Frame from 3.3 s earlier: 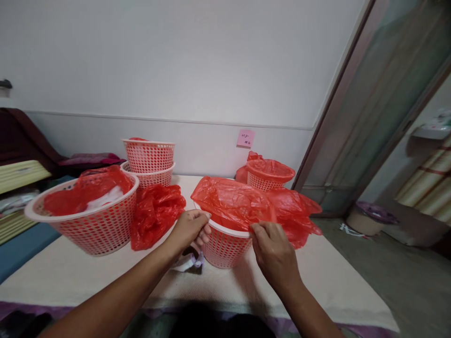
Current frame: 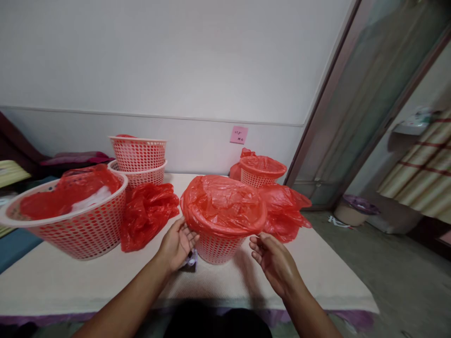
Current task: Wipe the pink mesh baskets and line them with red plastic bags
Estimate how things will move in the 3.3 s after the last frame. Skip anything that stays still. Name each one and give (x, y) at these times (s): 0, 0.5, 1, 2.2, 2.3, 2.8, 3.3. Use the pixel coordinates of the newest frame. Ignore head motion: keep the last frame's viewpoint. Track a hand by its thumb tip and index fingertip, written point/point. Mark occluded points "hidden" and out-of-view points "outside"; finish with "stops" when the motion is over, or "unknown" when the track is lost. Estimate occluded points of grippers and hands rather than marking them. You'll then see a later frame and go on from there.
red plastic liner bag: (223, 204) (224, 204) (225, 204) (227, 226) (227, 225) (227, 226) (228, 233)
left hand: (187, 218)/(190, 220) (193, 221)/(192, 220) (198, 220)/(198, 220) (181, 229)/(181, 229) (181, 231)/(179, 231) (181, 234)/(183, 234) (198, 242)/(201, 236)
right hand: (258, 233)/(258, 235) (258, 231)/(261, 234) (263, 224)/(262, 230) (269, 245)/(274, 248) (270, 244)/(273, 247) (269, 244)/(273, 247) (268, 253)/(264, 251)

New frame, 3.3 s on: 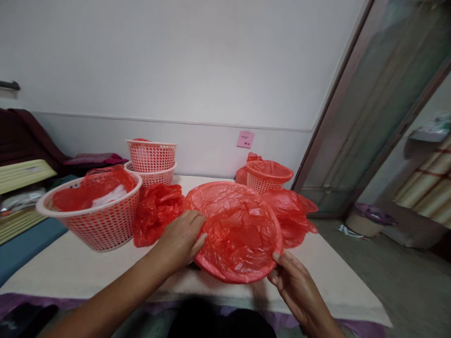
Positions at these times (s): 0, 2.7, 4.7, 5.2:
pink mesh basket: (234, 236) hidden (206, 255) (215, 250)
red plastic liner bag: (235, 231) hidden (206, 251) (215, 246)

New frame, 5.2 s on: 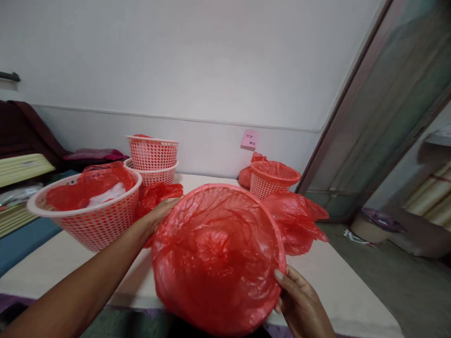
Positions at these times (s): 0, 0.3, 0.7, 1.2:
pink mesh basket: (218, 260) (226, 241) (228, 241) (231, 242)
red plastic liner bag: (218, 255) (228, 234) (234, 217) (237, 223)
left hand: (189, 201)/(187, 205) (189, 206)/(190, 207) (191, 213)/(192, 210) (195, 225)/(197, 223)
right hand: (273, 269)/(268, 270) (277, 236)/(279, 238) (275, 223)/(272, 218) (279, 243)/(279, 241)

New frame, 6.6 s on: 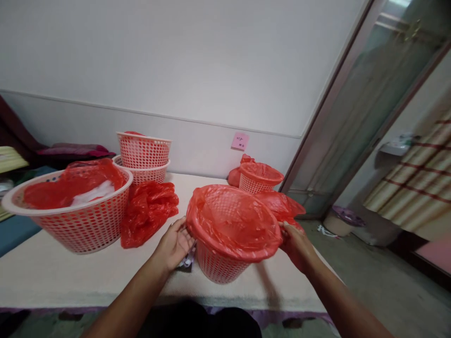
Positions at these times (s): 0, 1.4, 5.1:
pink mesh basket: (228, 242) (232, 245) (237, 262)
red plastic liner bag: (233, 221) (237, 221) (239, 253)
left hand: (188, 220)/(190, 222) (200, 234)/(196, 236) (226, 278)/(229, 274)
right hand: (280, 223)/(273, 225) (238, 258)/(241, 264) (238, 236)/(230, 231)

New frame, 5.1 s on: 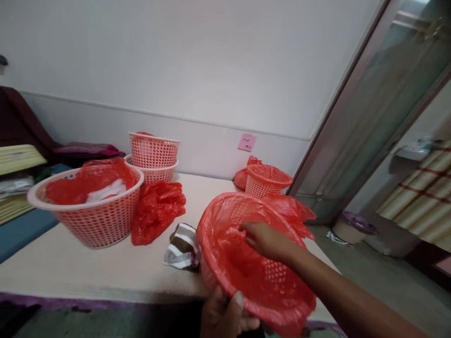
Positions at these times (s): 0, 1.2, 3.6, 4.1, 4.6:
pink mesh basket: (250, 265) (242, 255) (337, 265) (347, 251) (345, 253)
red plastic liner bag: (252, 255) (249, 239) (352, 245) (360, 235) (357, 238)
right hand: (249, 238)/(241, 234) (259, 295)/(248, 280) (323, 308)/(335, 302) unknown

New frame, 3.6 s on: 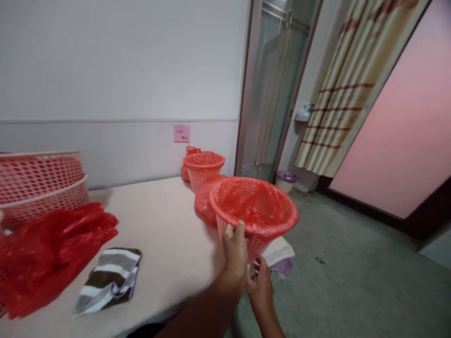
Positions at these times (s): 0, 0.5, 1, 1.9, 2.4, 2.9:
pink mesh basket: (248, 225) (245, 212) (244, 215) (248, 222) (251, 219) (248, 217)
left hand: (242, 219)/(242, 221) (255, 209)/(253, 215) (234, 239)/(233, 243) (153, 282)/(157, 285) (154, 281)/(158, 284) (160, 278)/(159, 282)

